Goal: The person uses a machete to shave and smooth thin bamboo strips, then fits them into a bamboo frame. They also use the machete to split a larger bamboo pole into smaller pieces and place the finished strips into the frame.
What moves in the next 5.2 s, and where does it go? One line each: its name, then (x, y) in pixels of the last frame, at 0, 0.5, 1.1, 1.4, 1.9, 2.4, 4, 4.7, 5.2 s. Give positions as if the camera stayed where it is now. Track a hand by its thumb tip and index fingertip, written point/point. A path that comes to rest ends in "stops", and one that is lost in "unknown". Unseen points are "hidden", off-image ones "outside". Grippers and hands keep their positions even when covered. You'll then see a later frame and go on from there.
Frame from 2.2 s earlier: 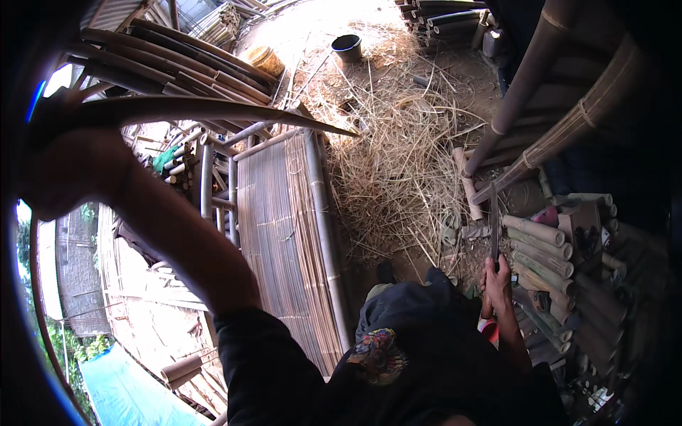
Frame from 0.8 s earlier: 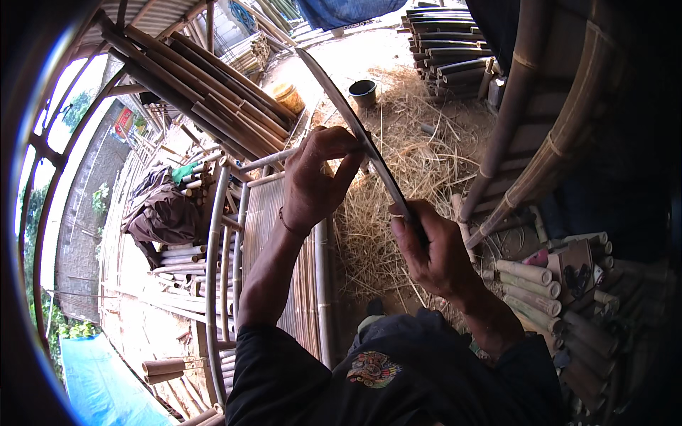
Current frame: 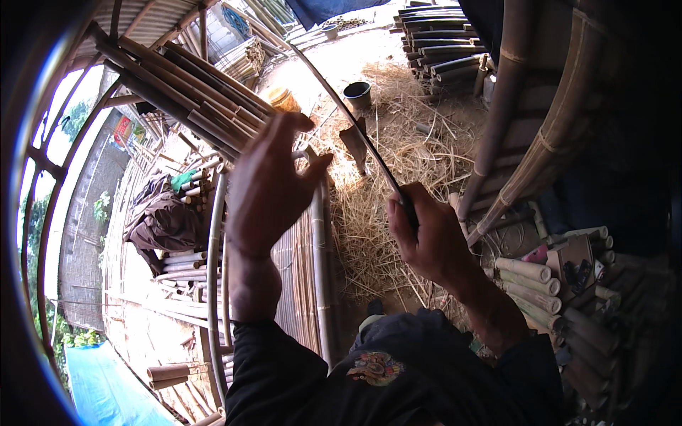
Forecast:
machete: (364, 141) (381, 171) (363, 93) (347, 143) (314, 110) (298, 102) (290, 123) (295, 131) (287, 131)
long bamboo strip: (354, 147) (362, 174) (342, 105) (315, 102) (282, 91) (270, 89) (288, 100) stops
thin split bamboo strip: hidden hidden (354, 95) (342, 90) (296, 42) (287, 52) hidden hidden hidden
left hand: (303, 145)/(292, 114) (445, 69)/(424, 27) (330, 71)/(334, 66) (314, 64)/(306, 46) (284, 45)/(279, 46) (274, 45)/(269, 45) (214, 82)/(237, 97) unknown
right hand: (380, 213)/(386, 205) (379, 189)/(386, 190) (384, 138)/(398, 149) (353, 159)/(362, 164) (327, 130)/(338, 133) (302, 128)/(309, 137) (306, 144)/(312, 145) (310, 145)/(313, 148) (304, 146)/(310, 147)

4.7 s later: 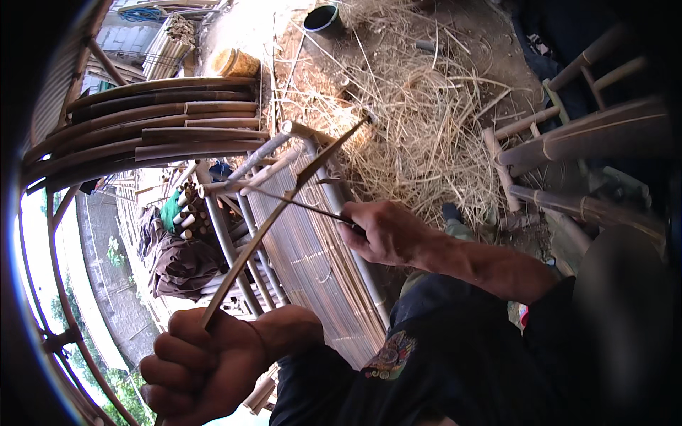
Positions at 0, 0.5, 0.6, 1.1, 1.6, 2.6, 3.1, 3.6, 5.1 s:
machete: (302, 206) (284, 196) (298, 167) (241, 155) (441, 192) (469, 189) (459, 197) (446, 208) (448, 213)
long bamboo strip: (268, 222) (268, 212) (268, 209) (89, 204) (341, 120) (484, 179) (418, 116) (404, 156) (329, 195)
thin split bamboo strip: hidden hidden hidden (189, 102) (413, 138) (450, 109) (433, 95) (393, 179) (328, 228)
right hand: (343, 231)/(349, 228) (329, 218)/(338, 212) (340, 186)/(354, 183) (279, 207)/(312, 183) (453, 223)/(468, 214) (480, 207)/(487, 203) (467, 213)/(473, 212) (454, 225)/(460, 224) (471, 239)/(477, 235)

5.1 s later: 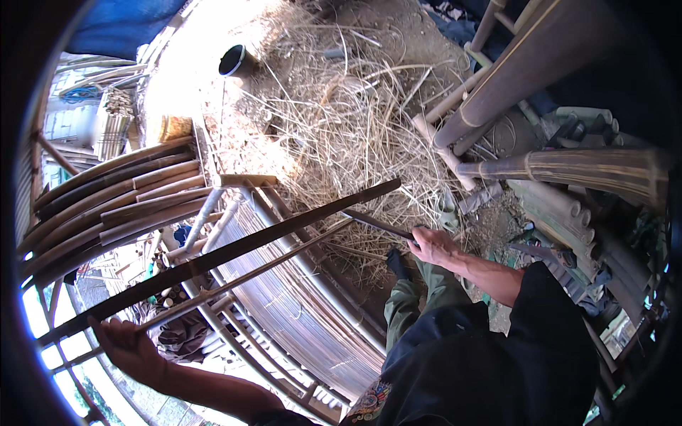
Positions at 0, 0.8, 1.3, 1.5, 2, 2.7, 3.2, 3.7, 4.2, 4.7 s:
machete: (378, 224) (500, 269) (449, 202) (424, 174) (302, 265) (261, 325) (256, 336) (228, 298) (206, 270) (205, 265)
long bamboo strip: (229, 252) (300, 157) stops
thin split bamboo strip: (224, 288) (215, 141) stops
left hand: (102, 320)/(90, 307) (143, 186)/(130, 202) (384, 361)/(385, 365) (385, 358)/(391, 357) (359, 355)/(365, 353) (322, 364)/(322, 368) (309, 351)/(306, 356) (290, 340)/(285, 345) (274, 314)/(269, 323) (274, 314)/(268, 324)
right hand: (412, 243)/(418, 237) (496, 288)/(501, 289) (458, 213)/(457, 200) (416, 169)/(408, 158) (313, 268)/(303, 261) (265, 325)/(259, 320) (253, 333)/(254, 330) (229, 298)/(226, 293) (196, 267)/(199, 263) (199, 259)/(201, 256)

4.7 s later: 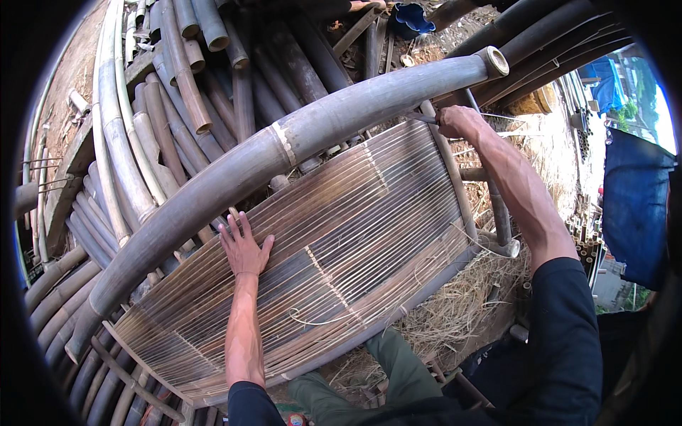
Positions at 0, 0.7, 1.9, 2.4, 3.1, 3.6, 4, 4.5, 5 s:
machete: (422, 118) (459, 247) hidden outside (411, 413) (429, 409) (426, 403) (460, 386) (497, 362)
left hand: (270, 238)/(241, 213) (279, 296)/(254, 282) outside outside outside outside (325, 393)/(308, 385) (422, 331)/(407, 319) (286, 381)/(277, 377)
right hand: (450, 129)/(446, 128) (468, 265)/(467, 247) (407, 386)/(410, 375) outside (404, 425)/(411, 422) (419, 420)/(417, 423) (416, 411)/(413, 412) (436, 402)/(435, 401) (487, 374)/(485, 375)

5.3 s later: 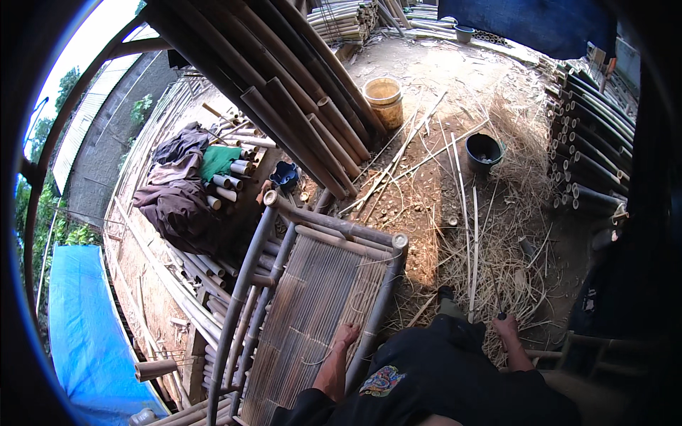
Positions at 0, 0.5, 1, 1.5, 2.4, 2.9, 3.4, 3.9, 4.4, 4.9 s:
machete: (499, 298) (519, 251) hidden hidden (398, 43) (395, 43) (386, 44) (370, 43) stops
left hand: (357, 325)/(355, 328) (401, 267)/(396, 275) (408, 145)/(406, 153) (374, 107)/(373, 113) (312, 45)/(299, 53) (316, 48)/(316, 59) (327, 65)/(327, 73) (297, 84)/(293, 88) (293, 79)/(293, 85) (293, 83)/(298, 90)
right hand: (493, 318)/(498, 321) (515, 265)/(517, 269) (509, 234)/(512, 240) (490, 129)/(497, 132) (406, 44)/(409, 46) (400, 39)/(403, 40) (392, 41)/(394, 41) (377, 38)/(380, 40) stops

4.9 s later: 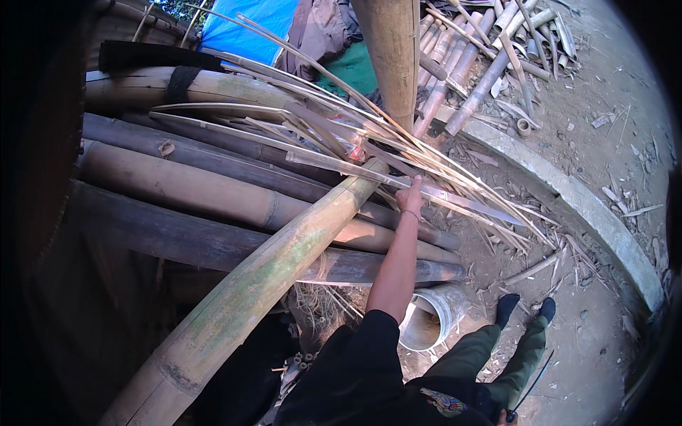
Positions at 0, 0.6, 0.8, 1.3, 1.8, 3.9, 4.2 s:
machete: (533, 383) (505, 407) (490, 413) (458, 422) (412, 392) (244, 185) (230, 199)
left hand: (418, 174)/(415, 183) (443, 370)/(442, 360) (423, 383)/(415, 380) (397, 403)/(392, 401) (367, 388)/(365, 389) (273, 235)/(274, 220) (259, 215)/(269, 207)
right hand: (504, 407)/(509, 409) (477, 423)/(485, 422) outside outside (401, 415)/(414, 414) (252, 209)/(253, 203) (237, 221)/(240, 213)

